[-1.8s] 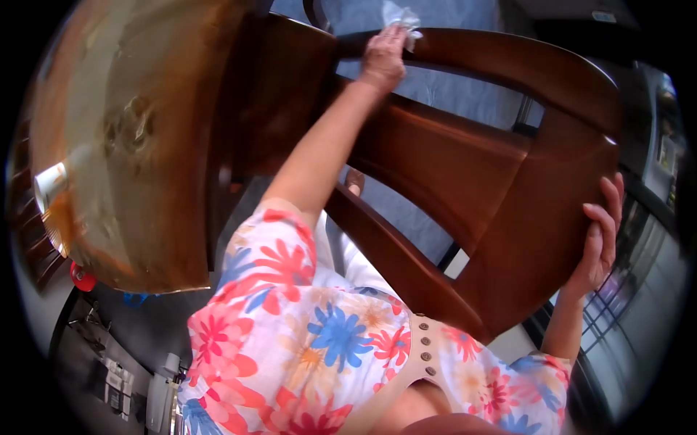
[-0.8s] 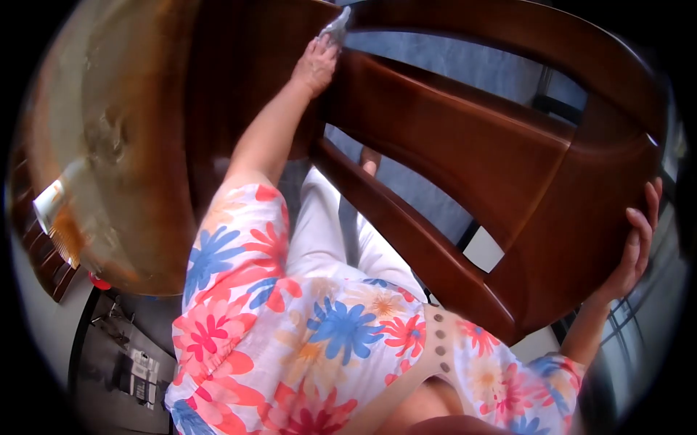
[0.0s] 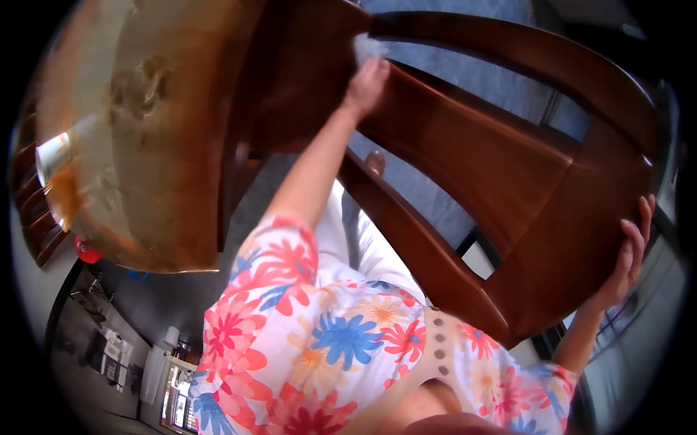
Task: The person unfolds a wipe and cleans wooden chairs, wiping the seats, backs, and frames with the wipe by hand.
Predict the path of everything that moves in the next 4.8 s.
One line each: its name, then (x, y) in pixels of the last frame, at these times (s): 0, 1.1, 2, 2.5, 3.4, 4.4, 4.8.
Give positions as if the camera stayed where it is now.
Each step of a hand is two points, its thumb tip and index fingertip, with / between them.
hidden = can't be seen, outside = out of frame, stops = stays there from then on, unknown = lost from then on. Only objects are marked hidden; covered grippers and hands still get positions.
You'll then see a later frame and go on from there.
white wipe: (368, 48) (364, 52) (325, 127) (356, 86) (354, 97) (473, 78) (427, 92)
brown wooden chair: (457, 147) hidden (457, 149) (461, 151) (463, 158) (478, 171) (483, 175)
left hand: (382, 67)/(381, 63) (377, 67)/(376, 66) (323, 144)/(330, 140) (360, 96)/(359, 88) (353, 98)/(351, 89) (465, 103)/(462, 96) (430, 103)/(429, 93)

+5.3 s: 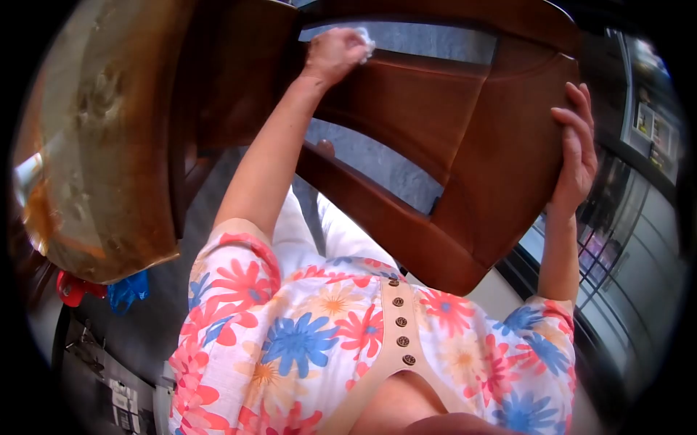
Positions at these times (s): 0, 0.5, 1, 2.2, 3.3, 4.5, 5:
white wipe: (365, 43) (334, 38) (435, 118) (316, 10) (278, 65) (324, 74) (297, 76)
brown wooden chair: (408, 109) (412, 106) (399, 85) (391, 103) (381, 101) (395, 110) (394, 105)
left hand: (373, 50)/(370, 47) (344, 47)/(341, 45) (455, 144)/(451, 138) (313, 19)/(314, 16) (272, 71)/(273, 61) (318, 84)/(318, 78) (297, 76)/(294, 72)
right hand: (573, 133)/(555, 117) (573, 133)/(558, 118) (572, 128)/(555, 116) (578, 155)/(566, 146) (575, 148)/(561, 131) (580, 151)/(564, 130) (580, 152)/(564, 129)

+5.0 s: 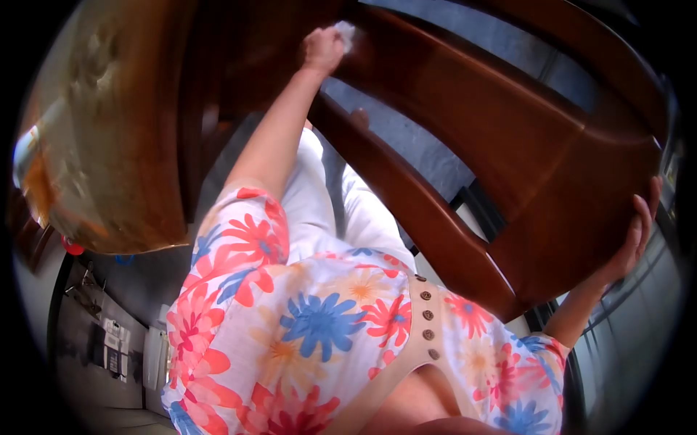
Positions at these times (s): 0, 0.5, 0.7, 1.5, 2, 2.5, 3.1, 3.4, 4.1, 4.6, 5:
white wipe: (344, 35) (320, 70) (315, 74) (518, 176) (321, 28) (332, 15) (338, 12) (504, 11) (313, 54) (328, 31) (326, 47)
brown wooden chair: (463, 98) (466, 116) (470, 120) (451, 82) (445, 79) (442, 79) (454, 81) (460, 96) (435, 92) (434, 86) (429, 84)
left hand: (344, 35)/(341, 30) (317, 79)/(316, 76) (314, 80)/(309, 83) (498, 198)/(501, 191) (325, 27)/(323, 27) (339, 13)/(336, 11) (344, 7)/(343, 11) (479, 13)/(476, 8) (313, 60)/(314, 63) (329, 41)/(330, 39) (318, 57)/(322, 44)
right hand: (638, 224)/(634, 194) (648, 237)/(649, 196) (643, 244)/(645, 205) (629, 135)/(618, 109) (637, 125)/(623, 97) (636, 109)/(618, 82) (634, 125)/(620, 98) (638, 126)/(624, 97) (651, 225)/(645, 192) (648, 207)/(639, 174) (649, 211)/(641, 174)

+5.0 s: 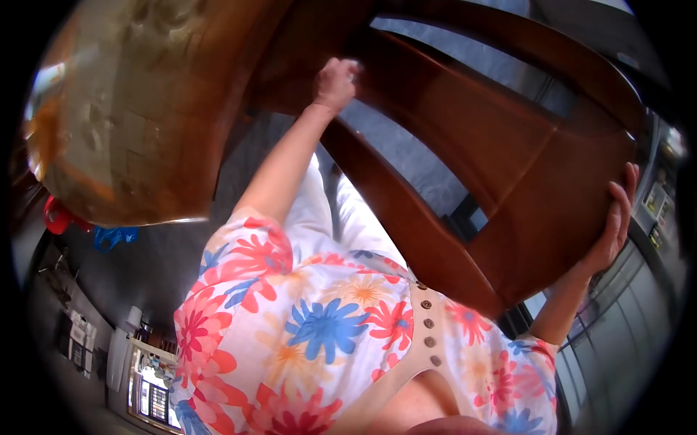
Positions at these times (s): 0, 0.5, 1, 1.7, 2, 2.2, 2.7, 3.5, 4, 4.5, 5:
white wipe: (354, 71) (353, 71) (404, 68) (344, 70) (410, 86) (456, 107) (455, 120) (351, 41) (585, 54) (521, 30) (548, 52)
brown wooden chair: (452, 114) (452, 113) (462, 116) (455, 112) (468, 116) (483, 118) (461, 82) (401, 84) (186, 300) stops
left hand: (345, 78)/(351, 67) (356, 58)/(357, 53) (400, 84)/(405, 73) (344, 75)/(348, 66) (407, 103)/(418, 90) (450, 126)/(464, 115) (444, 131)/(460, 118) (333, 39)/(352, 4) unknown
right hand: (619, 209)/(611, 183) (624, 206)/(615, 179) (617, 187)/(607, 163) (623, 191)/(613, 163) (609, 161)/(600, 136) (602, 135)/(594, 110) (586, 83)/(573, 65) (538, 26)/(529, 6) (599, 106)/(577, 52) (579, 58)/(558, 29) (597, 62)/(589, 41)

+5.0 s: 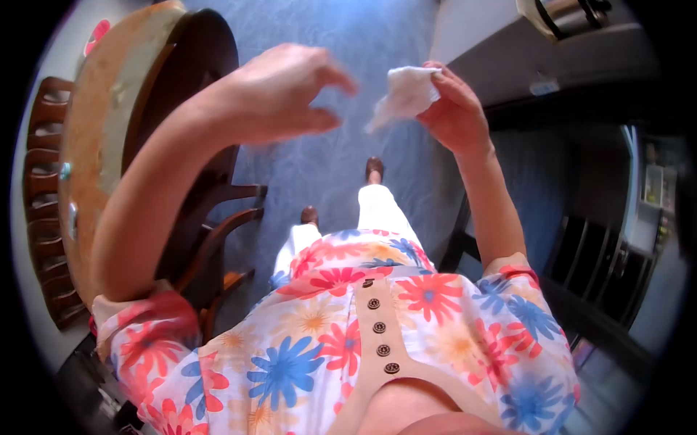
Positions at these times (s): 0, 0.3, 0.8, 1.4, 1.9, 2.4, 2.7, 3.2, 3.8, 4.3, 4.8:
white wipe: (405, 95) (355, 131) (242, 132) (179, 130) (153, 139) (110, 191) (175, 198) (216, 184) (212, 244) (221, 271) (220, 283)
brown wooden chair: (196, 163) (196, 163) (196, 163) (196, 163) (196, 163) (146, 254) (203, 272) (266, 280) (295, 280) (308, 275) (316, 270)
left hand: (326, 113)/(350, 85) (336, 141)/(341, 125) (210, 149)/(220, 115) (160, 139)/(157, 136) (82, 276)/(81, 274) (96, 270)/(105, 268) (134, 313)/(152, 303) (232, 356)/(247, 341) (303, 360)/(306, 344) (325, 355)/(328, 341) (335, 367)/(345, 352)
right hand: (444, 76)/(429, 67) (381, 77)/(361, 73) (265, 72)/(263, 57) (205, 108)/(206, 105) (145, 129)/(153, 129) (108, 162)/(121, 176) (176, 187)/(183, 197) (226, 192)/(231, 189) (228, 239)/(225, 245) (228, 267)/(228, 267) (217, 286)/(219, 287)

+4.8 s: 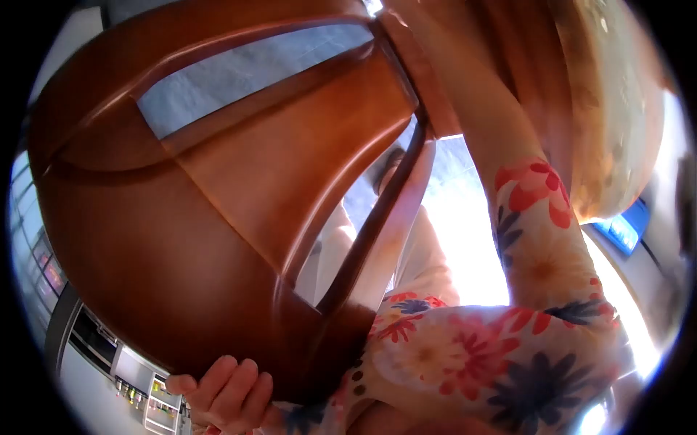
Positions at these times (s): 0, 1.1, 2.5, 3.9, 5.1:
white wipe: (374, 7) (415, 89) (430, 123) (432, 135) (389, 60)
brown wooden chair: (283, 147) (305, 150) (318, 156) (304, 162) (296, 150)
left hand: (270, 414)/(260, 386) (270, 409)/(263, 380) (264, 414)/(257, 372) (248, 403)/(241, 370) (257, 404)/(254, 376)
right hand: (375, 2)/(370, 1) (409, 77)/(406, 77) (424, 138)/(422, 129) (425, 140)/(426, 132) (381, 67)/(381, 63)

